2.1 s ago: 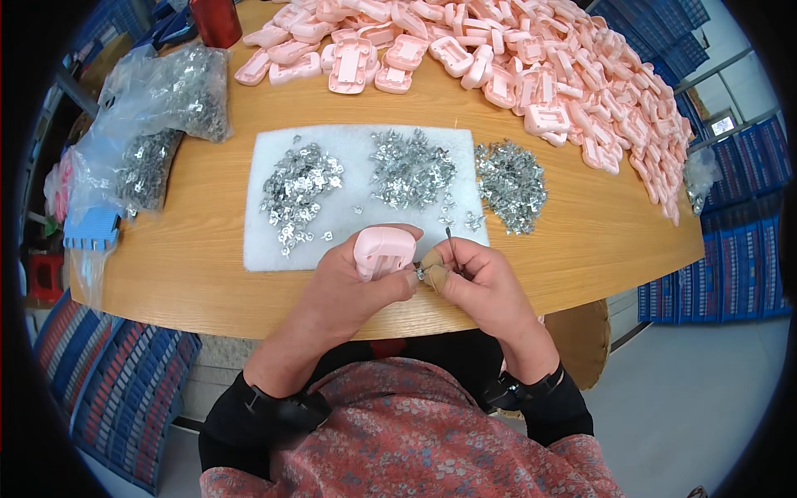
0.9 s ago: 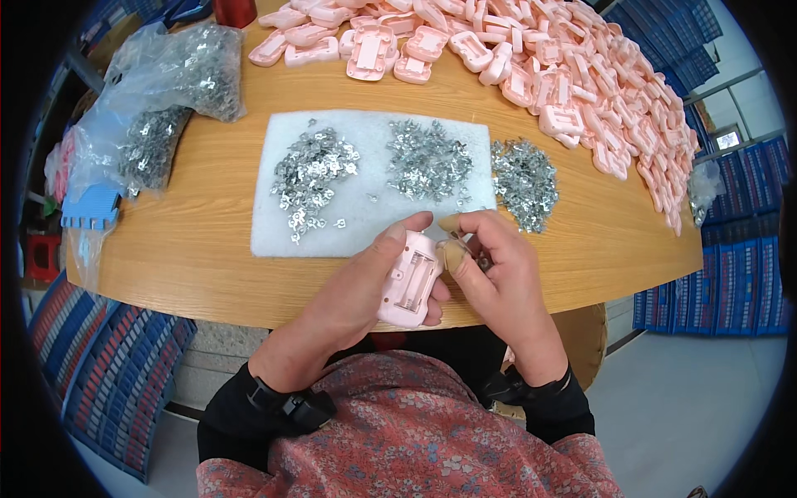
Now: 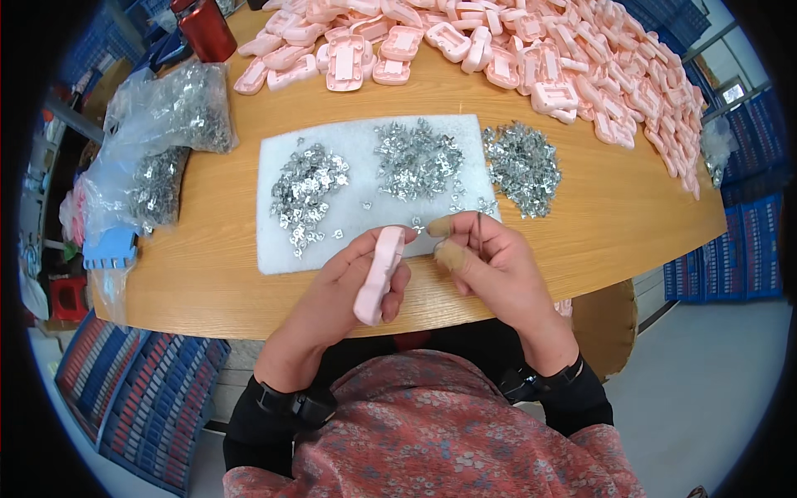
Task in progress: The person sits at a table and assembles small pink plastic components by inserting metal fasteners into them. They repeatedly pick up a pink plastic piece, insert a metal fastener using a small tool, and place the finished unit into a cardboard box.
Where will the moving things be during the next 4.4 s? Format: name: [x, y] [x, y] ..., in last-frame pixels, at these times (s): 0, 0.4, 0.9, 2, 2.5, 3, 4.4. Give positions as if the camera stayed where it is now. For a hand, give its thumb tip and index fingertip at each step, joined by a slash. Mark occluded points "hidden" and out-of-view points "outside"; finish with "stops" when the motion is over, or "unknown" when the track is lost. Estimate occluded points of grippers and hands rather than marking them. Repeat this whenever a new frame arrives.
pink plastic shell: [380, 275] [381, 290] [406, 306] hidden hidden hidden hidden
pink plastic shell: [391, 72] [391, 72] [391, 72] [390, 72] [480, 150] [488, 288] [429, 247]
small screwdriver: [479, 237] [456, 244] [499, 267] hidden hidden [541, 278] [507, 239]
left hand: [379, 245]/[412, 238] [381, 254]/[421, 258] [412, 276]/[451, 276] [388, 84]/[387, 79] [444, 119]/[462, 134] [500, 306]/[500, 236] [465, 244]/[458, 211]
right hand: [440, 252]/[432, 233] [418, 271]/[418, 256] [463, 291]/[450, 265] [603, 300]/[602, 293] [581, 260]/[583, 240] [515, 292]/[500, 282] [480, 256]/[480, 244]

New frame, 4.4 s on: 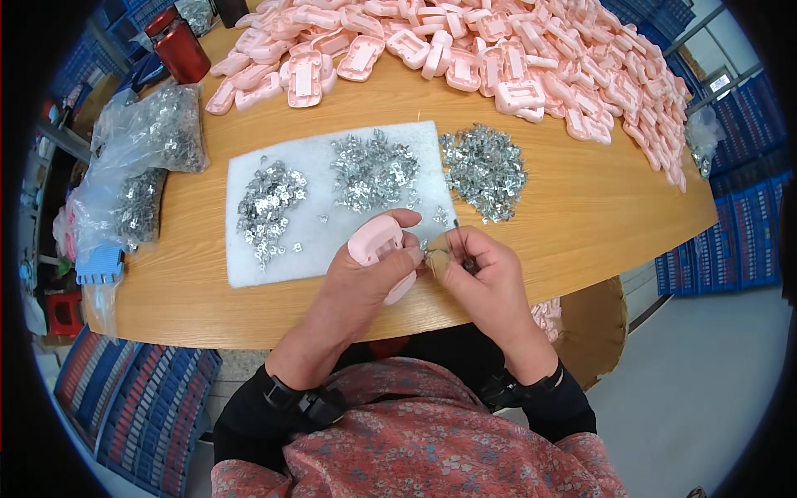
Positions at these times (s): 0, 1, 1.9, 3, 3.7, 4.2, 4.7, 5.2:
pink plastic shell: [382, 258] [366, 244] [400, 302] [410, 299] [361, 281] [371, 284] [400, 294] [323, 310]
small screwdriver: [463, 247] [449, 255] [465, 274] [458, 258] [450, 280] [403, 323] [451, 298] [357, 212]
small metal contact clip: [423, 248] [418, 284] [430, 283] [418, 277] hidden hidden hidden hidden
left hand: [417, 253]/[413, 220] [343, 214]/[384, 195] [392, 269]/[424, 261] [399, 280]/[414, 250] [364, 247]/[397, 248] [364, 248]/[398, 246] [368, 279]/[383, 238] [322, 286]/[364, 268]
right hand: [435, 264]/[436, 253] [426, 287]/[417, 286] [447, 294]/[444, 277] [430, 277]/[428, 269] [426, 281]/[418, 255] [401, 318]/[390, 286] [426, 312]/[419, 286] [358, 221]/[355, 205]

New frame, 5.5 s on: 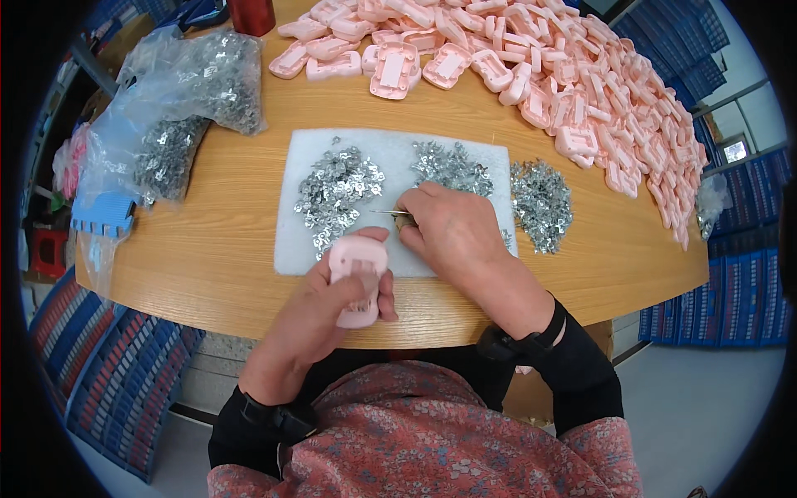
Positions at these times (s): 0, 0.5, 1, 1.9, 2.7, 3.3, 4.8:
pink plastic shell: [357, 281] [349, 250] [375, 256] [400, 273] [421, 299] [383, 301] [335, 297]
small screwdriver: [394, 213] [407, 228] [443, 238] [447, 258] [461, 247] [451, 263] [468, 210]
small metal contact clip: [402, 226] [406, 238] [411, 251] [407, 248] hidden hidden hidden
left hand: [372, 275]/[385, 237] [375, 243]/[366, 205] [398, 242]/[393, 208] [373, 229]/[417, 230] [409, 280]/[417, 246] [400, 280]/[432, 274] [306, 264]/[352, 230]
right hand: [413, 225]/[414, 217] [419, 252]/[424, 236] [422, 264]/[421, 255] [441, 261]/[436, 231] [433, 266]/[425, 259] [420, 290]/[417, 262] [465, 221]/[460, 206]

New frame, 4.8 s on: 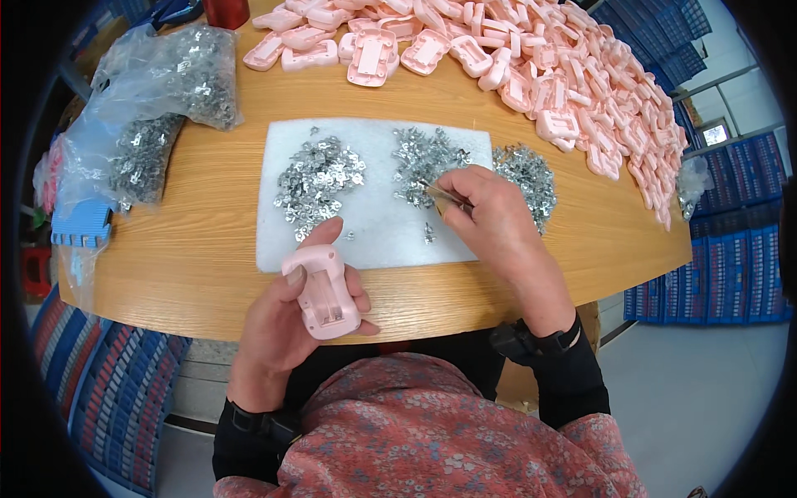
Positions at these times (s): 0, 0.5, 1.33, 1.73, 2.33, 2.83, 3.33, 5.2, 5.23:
pink plastic shell: [321, 293] [334, 289] [331, 289] [332, 290] [332, 289] [333, 290] [332, 290] [394, 269] [394, 270]
small screwdriver: [451, 197] [459, 218] [436, 198] [480, 205] [446, 214] [499, 232] [465, 233] [473, 243] [473, 244]
left hand: [290, 261]/[334, 222] [342, 280]/[361, 238] [343, 283]/[361, 246] [343, 285]/[360, 247] [339, 282]/[358, 245] [341, 284]/[360, 247] [339, 284]/[358, 246] [411, 259]/[419, 229] [407, 253]/[418, 228]
right hand: [449, 207]/[443, 193] [456, 225]/[453, 207] [439, 210]/[439, 192] [478, 219]/[474, 204] [442, 217]/[441, 204] [496, 244]/[496, 231] [463, 240]/[463, 226] [447, 272]/[445, 262] [448, 271]/[446, 260]

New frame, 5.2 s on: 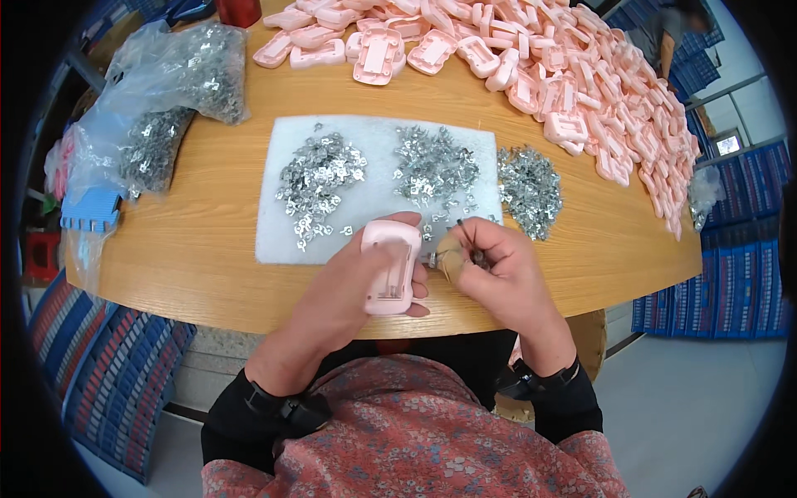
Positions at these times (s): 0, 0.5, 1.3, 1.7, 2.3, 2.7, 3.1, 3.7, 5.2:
pink plastic shell: [390, 266] [398, 286] [411, 298] [382, 285] [372, 296] [476, 332] hidden hidden hidden
pink plastic shell: [432, 52] [432, 52] [432, 52] [432, 52] [432, 52] [432, 52] [432, 52] [441, 49] [420, 289]
small screwdriver: [471, 243] [431, 255] [455, 252] [474, 248] [462, 257] [558, 320] [590, 342] hidden [517, 224]
small metal contact clip: [431, 260] [412, 258] hidden hidden hidden hidden hidden hidden hidden
left hand: [402, 249]/[417, 226] [393, 239]/[425, 242] [413, 278]/[421, 248] [381, 260]/[416, 244] [384, 257]/[423, 270] [480, 301]/[485, 279] [413, 85]/[404, 77] [446, 51]/[431, 46] [425, 278]/[444, 249]
right hand: [443, 270]/[443, 259] [431, 274]/[431, 255] [426, 268]/[427, 266] [437, 264]/[431, 246] [429, 280]/[428, 262] [507, 325]/[496, 304] [578, 344]/[578, 342] [593, 322]/[593, 315] [502, 235]/[502, 224]

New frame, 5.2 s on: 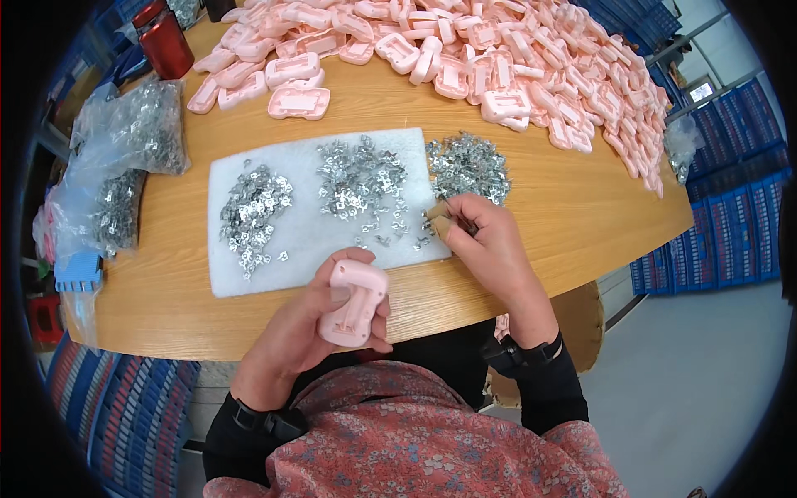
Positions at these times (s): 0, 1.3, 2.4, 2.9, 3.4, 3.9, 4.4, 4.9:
pink plastic shell: [352, 303] [370, 268] [389, 302] [390, 307] [396, 306] [345, 287] [348, 299] [345, 292]
small screwdriver: [457, 218] [444, 239] [406, 267] [424, 264] [441, 260] [435, 275] [419, 260] [417, 291]
small metal contact clip: hidden [404, 263] hidden [399, 282] hidden hidden hidden hidden
left hand: [351, 293]/[376, 258] [395, 272]/[388, 229] [386, 260]/[413, 259] [377, 258]/[410, 258] [390, 288]/[401, 255] [348, 261]/[387, 256] [354, 277]/[385, 271] [352, 264]/[389, 261]
right hand: [443, 232]/[442, 220] [415, 264]/[410, 260] [422, 288]/[424, 273] [417, 282]/[416, 276] [414, 282]/[410, 280] [399, 279]/[402, 258] [390, 279]/[386, 261] [394, 296]/[388, 274]

